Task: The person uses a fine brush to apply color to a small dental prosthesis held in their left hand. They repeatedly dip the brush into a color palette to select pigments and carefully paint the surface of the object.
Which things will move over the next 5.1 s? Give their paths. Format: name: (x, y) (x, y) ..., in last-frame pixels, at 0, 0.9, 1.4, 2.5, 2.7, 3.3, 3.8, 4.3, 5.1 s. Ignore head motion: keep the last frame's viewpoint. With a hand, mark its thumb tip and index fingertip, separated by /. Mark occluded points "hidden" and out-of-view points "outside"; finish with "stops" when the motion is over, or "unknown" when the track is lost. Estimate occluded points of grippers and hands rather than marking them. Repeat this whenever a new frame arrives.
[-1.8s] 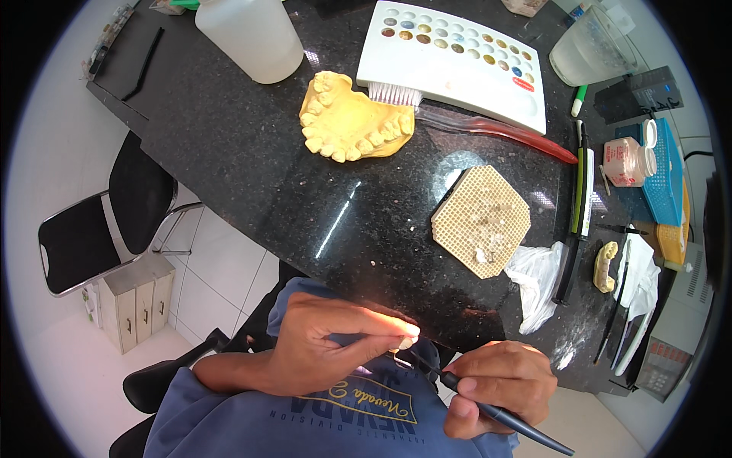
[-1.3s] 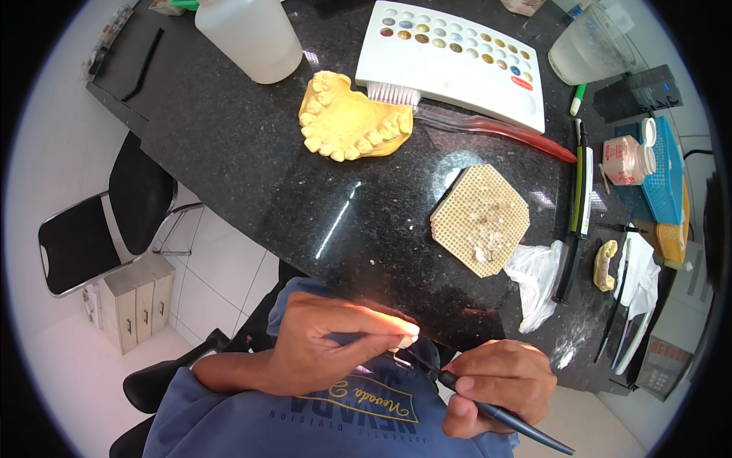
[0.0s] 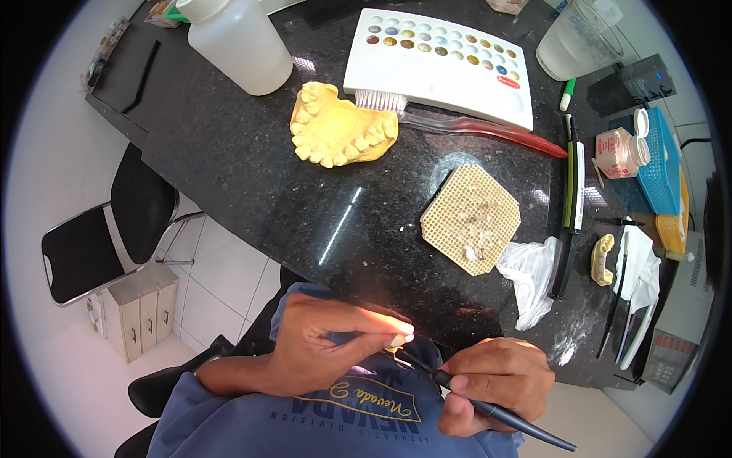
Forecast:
fine brush with dark blue-gray handle: (488, 406) (506, 408) (652, 310) outside outside outside outside (604, 15) outside
small tooth-colored dental prosthesis: (398, 340) (391, 335) (368, 332) hidden hidden hidden hidden (309, 329) (232, 324)
left hand: (396, 336)/(397, 334) (393, 332)/(402, 326) (372, 332)/(387, 316) (292, 304)/(300, 297) (294, 300)/(303, 294) (294, 300)/(302, 294) (290, 306)/(301, 301) (320, 324)/(330, 318) (254, 308)/(254, 300)
right hand: (435, 392)/(458, 379) (456, 381)/(470, 374) (601, 277)/(612, 252) (438, 16)/(441, 21) (436, 17)/(440, 20) (435, 21)/(439, 21) (429, 18)/(436, 20) (560, 21)/(554, 32) outside

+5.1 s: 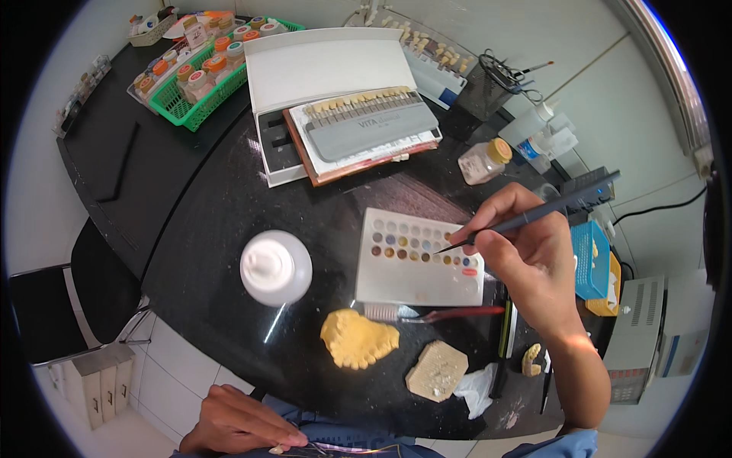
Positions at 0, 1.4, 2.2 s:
fine brush with dark blue-gray handle: (526, 216) outside outside
small tooth-colored dental prosthesis: (277, 450) (402, 439) (401, 440)
left hand: (288, 436)/(293, 433) (400, 440)/(407, 432) (398, 439)/(405, 431)
right hand: (483, 235)/(477, 232) outside/(453, 455) outside/(447, 453)

